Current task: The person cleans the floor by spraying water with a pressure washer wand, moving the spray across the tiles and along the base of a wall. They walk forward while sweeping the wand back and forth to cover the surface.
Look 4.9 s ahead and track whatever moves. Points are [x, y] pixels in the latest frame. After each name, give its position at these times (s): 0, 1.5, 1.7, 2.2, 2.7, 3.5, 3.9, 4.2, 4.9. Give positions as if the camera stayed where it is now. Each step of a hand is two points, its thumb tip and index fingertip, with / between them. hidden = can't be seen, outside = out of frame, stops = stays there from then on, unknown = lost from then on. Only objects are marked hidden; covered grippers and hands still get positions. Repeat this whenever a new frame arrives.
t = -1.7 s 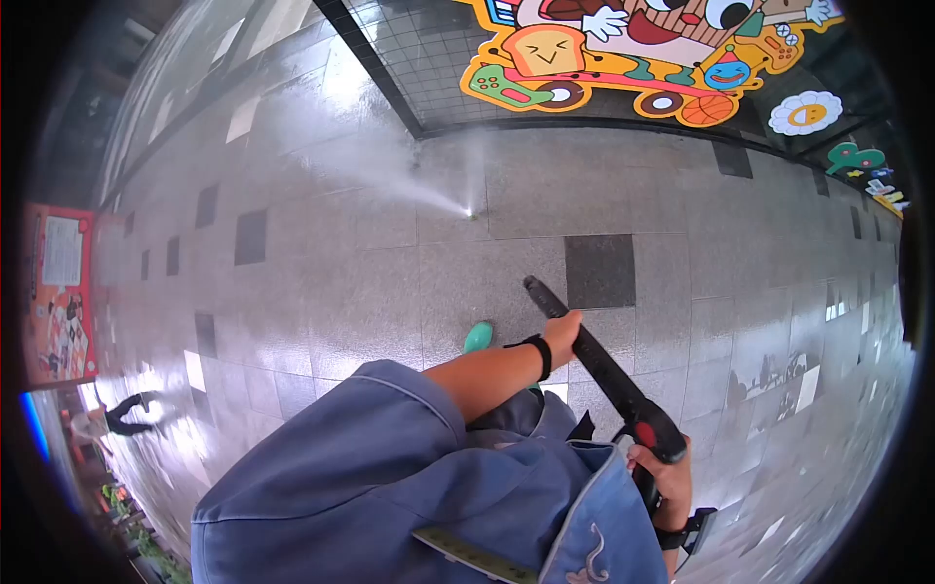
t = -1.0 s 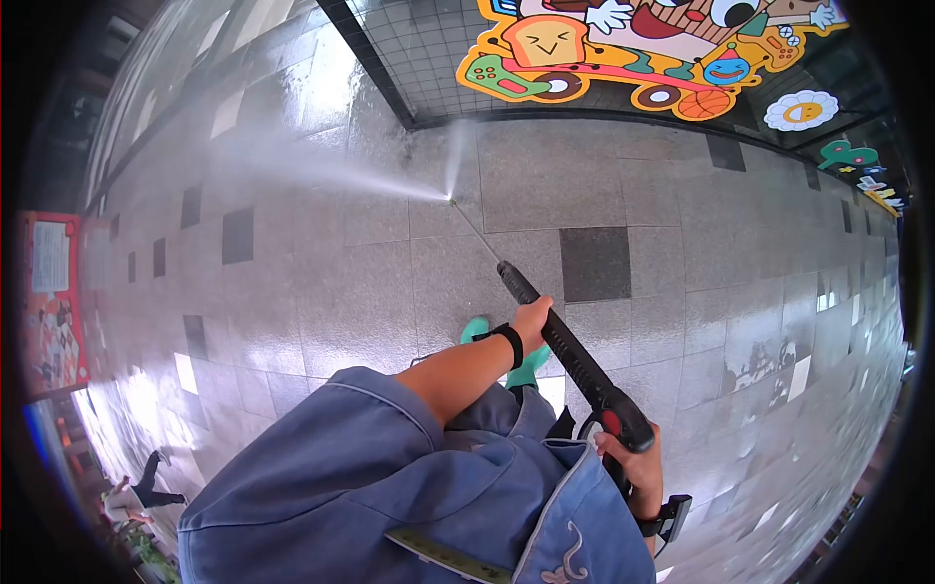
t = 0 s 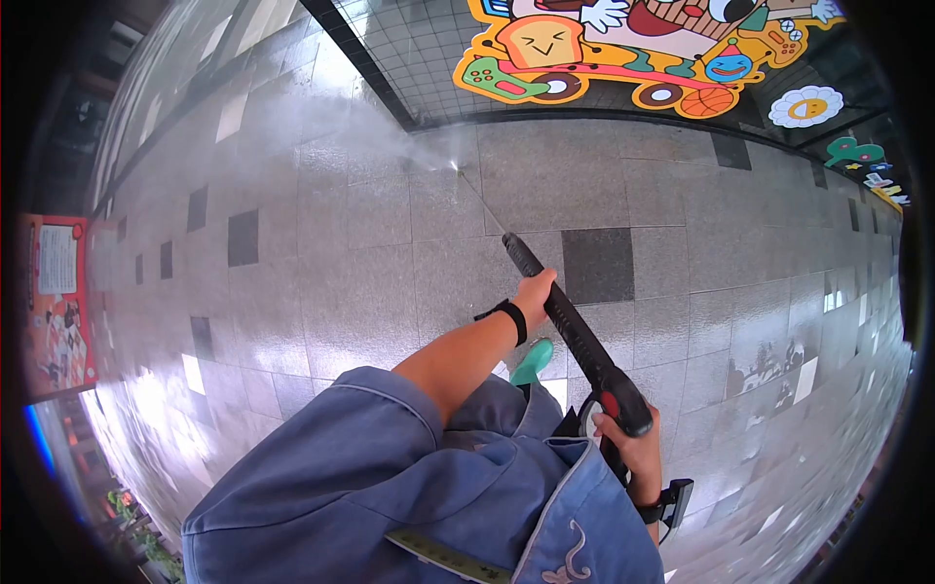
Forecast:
black pressure washer wand: [551, 295] [424, 222] [390, 208] [361, 287] [351, 308] [306, 239] [256, 283] [227, 347] [185, 406]
left hand: [554, 273]/[554, 281] [446, 204]/[449, 213] [412, 187]/[418, 198] [382, 254]/[392, 261] [367, 269]/[379, 278] [334, 211]/[345, 217] [281, 257]/[289, 264] [244, 327]/[247, 330] [199, 402]/[203, 404]
right hand: [597, 421]/[610, 406] [429, 330]/[458, 303] [396, 314]/[424, 286] [366, 381]/[378, 359] [356, 400]/[366, 383] [274, 323]/[292, 305] [235, 361]/[246, 341] [214, 424]/[228, 417] [157, 463]/[168, 464]

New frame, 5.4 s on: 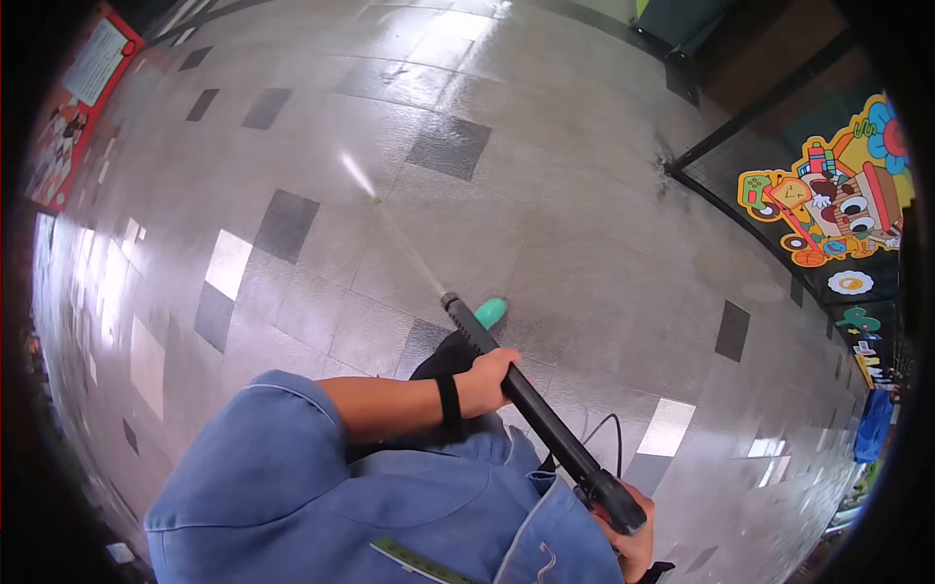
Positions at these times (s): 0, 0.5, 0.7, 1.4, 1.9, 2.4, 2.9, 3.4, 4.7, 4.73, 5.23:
black pressure washer wand: [514, 384] [533, 475] [418, 385] [353, 232] [325, 209] [529, 193] [583, 108] [679, 127] [624, 68] [610, 63] [558, 48]
left hand: [522, 361]/[516, 365] [563, 433]/[560, 435] [433, 331]/[438, 341] [380, 209]/[386, 220] [349, 194]/[353, 207] [547, 187]/[544, 200] [571, 119]/[568, 132] [688, 135]/[684, 146] [625, 73]/[627, 82] [609, 69]/[610, 79] [545, 62]/[548, 72]
right hand: [591, 521]/[604, 495] outside/[546, 582] [438, 522]/[461, 490] [337, 340]/[355, 304] [313, 285]/[340, 247] [502, 287]/[538, 281] [682, 149]/[680, 149] [677, 144]/[688, 157] [639, 84]/[655, 90] [634, 76]/[647, 81] [619, 51]/[622, 58]

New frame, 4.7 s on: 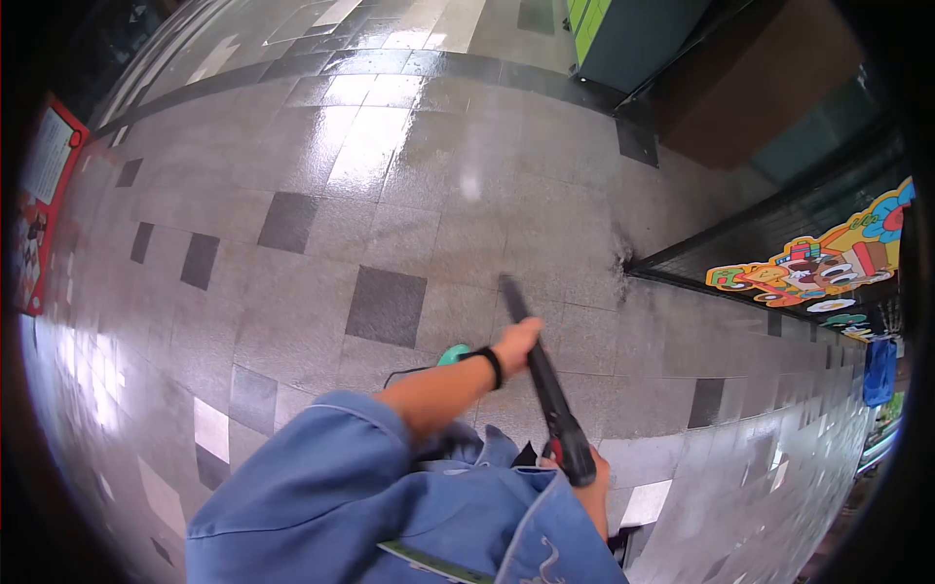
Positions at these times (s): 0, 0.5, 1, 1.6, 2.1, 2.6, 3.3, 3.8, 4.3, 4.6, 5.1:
black pressure washer wand: [535, 353] [464, 345] [566, 298] [499, 253] [621, 226] [670, 253] [689, 180] [688, 177] [655, 152] [641, 132] [661, 148]
left hand: [538, 323]/[540, 329] [455, 321]/[462, 327] [569, 273]/[570, 286] [491, 242]/[495, 253] [615, 216]/[610, 226] [670, 248]/[665, 255] [685, 179]/[682, 190] [683, 171]/[681, 178] [651, 147]/[650, 153] [634, 126]/[631, 135] [661, 143]/[660, 152]
right hand: [546, 463]/[569, 443] [531, 435]/[538, 420] [574, 405]/[605, 381] [553, 323]/[562, 316] [660, 297]/[667, 293] [703, 319]/[706, 318] [721, 222]/[724, 229] [721, 222]/[722, 227] [675, 187]/[681, 190] [684, 176]/[684, 178] [672, 178]/[678, 177]

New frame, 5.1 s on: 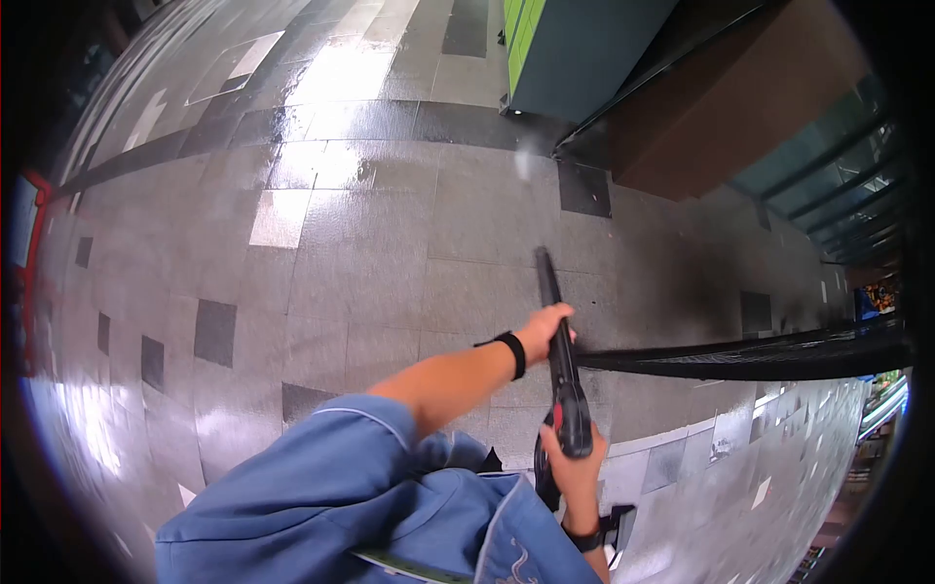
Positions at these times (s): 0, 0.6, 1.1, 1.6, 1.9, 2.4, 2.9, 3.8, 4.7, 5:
black pressure washer wand: [560, 342] [526, 246] [535, 260] [530, 240] [525, 226] [533, 167] [538, 157] [597, 338] [559, 480] [567, 464]
left hand: [570, 309]/[570, 317] [533, 228]/[529, 239] [538, 238]/[538, 250] [537, 222]/[533, 233] [530, 208]/[526, 219] [533, 159]/[529, 171] [535, 151]/[531, 164] [607, 321]/[604, 329] [569, 450]/[564, 457] [592, 435]/[584, 444]
right hand: [546, 435]/[562, 424] [554, 316]/[558, 313] [572, 332]/[574, 329] [547, 315]/[557, 312] [539, 294]/[548, 291] [558, 202]/[563, 205] [562, 184]/[569, 189] [603, 442]/[611, 439] [550, 570]/[562, 561] [522, 544]/[545, 537]

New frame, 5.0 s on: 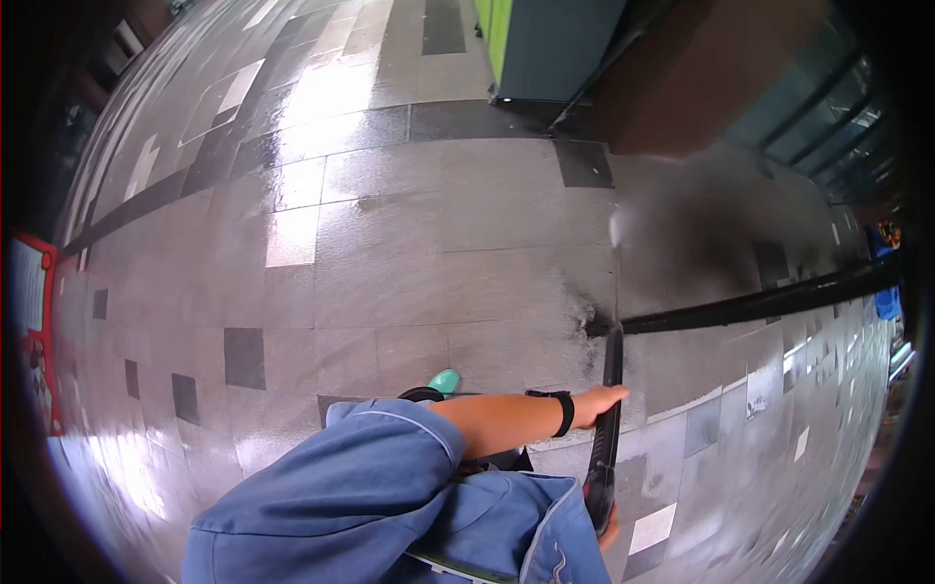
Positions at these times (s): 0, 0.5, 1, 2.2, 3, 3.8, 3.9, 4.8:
black pressure washer wand: [608, 418] [466, 295] [531, 321] [417, 395] [411, 449] [394, 423] [373, 399] [345, 330]
left hand: [627, 387]/[621, 399] [470, 274]/[474, 286] [553, 294]/[553, 300] [414, 355]/[422, 359] [405, 409]/[413, 411] [407, 384]/[413, 385] [385, 363]/[390, 367] [367, 304]/[372, 313]
right hand: [576, 503]/[597, 493] [515, 387]/[524, 376] [499, 411]/[523, 398] [460, 484]/[469, 475] [454, 536]/[461, 526] [406, 519]/[422, 511] [387, 497]/[401, 487] [334, 412]/[349, 397]

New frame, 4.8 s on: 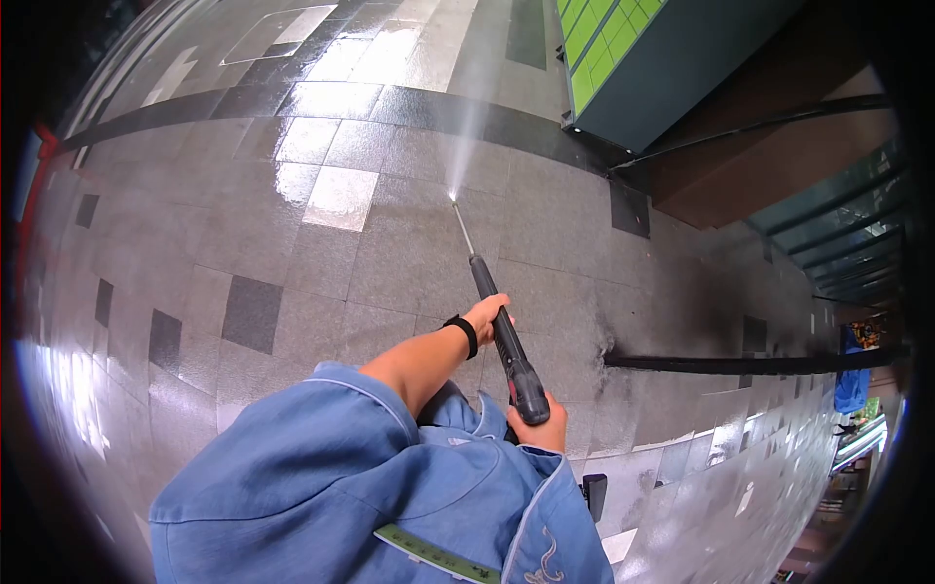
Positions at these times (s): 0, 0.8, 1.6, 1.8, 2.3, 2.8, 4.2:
black pressure washer wand: [501, 324] [542, 360] [547, 522] [576, 553] [416, 524] [404, 548] [249, 582]
left hand: [508, 300]/[503, 309] [552, 333]/[549, 336] [563, 491]/[560, 492] [601, 528]/[593, 534] [419, 483]/[420, 488] [432, 516]/[433, 520] [238, 547]/[248, 550]
right hand: [514, 409]/[525, 393] [540, 454]/[552, 449] outside outside outside outside outside

